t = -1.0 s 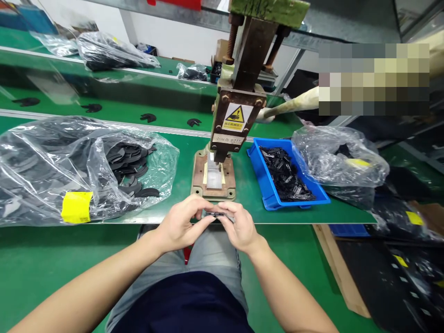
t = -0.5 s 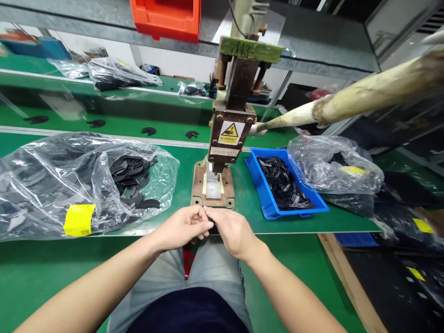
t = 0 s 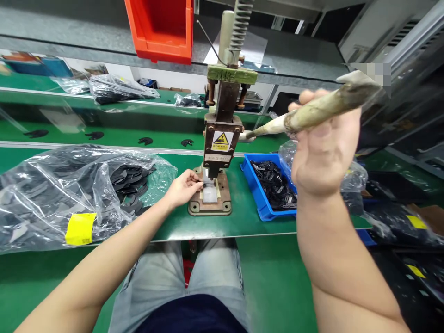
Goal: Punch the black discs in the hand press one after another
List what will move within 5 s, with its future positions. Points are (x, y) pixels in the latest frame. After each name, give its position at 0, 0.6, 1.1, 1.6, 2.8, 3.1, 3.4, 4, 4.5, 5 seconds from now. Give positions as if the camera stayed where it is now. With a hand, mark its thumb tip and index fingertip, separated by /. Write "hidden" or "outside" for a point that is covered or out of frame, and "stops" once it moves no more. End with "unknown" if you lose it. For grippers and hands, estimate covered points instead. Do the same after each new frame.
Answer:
cream-colored press lever: (307, 115) (261, 171) (254, 174) stops
black notched disc: hidden hidden (148, 208) (150, 209) (207, 181) (205, 183) stops
black notched disc: hidden hidden hidden hidden hidden hidden hidden (146, 192) (153, 188) (177, 186)
left hand: (204, 183)/(199, 181) (207, 184)/(207, 186) (149, 206)/(154, 200) (145, 216)/(148, 206) (212, 182)/(205, 182) (210, 183)/(205, 182) (152, 202)/(151, 200) (147, 192)/(145, 189) (143, 195)/(144, 193) (180, 182)/(178, 182)
right hand: (314, 133)/(311, 103) (254, 194)/(261, 202) (249, 204)/(252, 209) (253, 205)/(254, 212) unknown

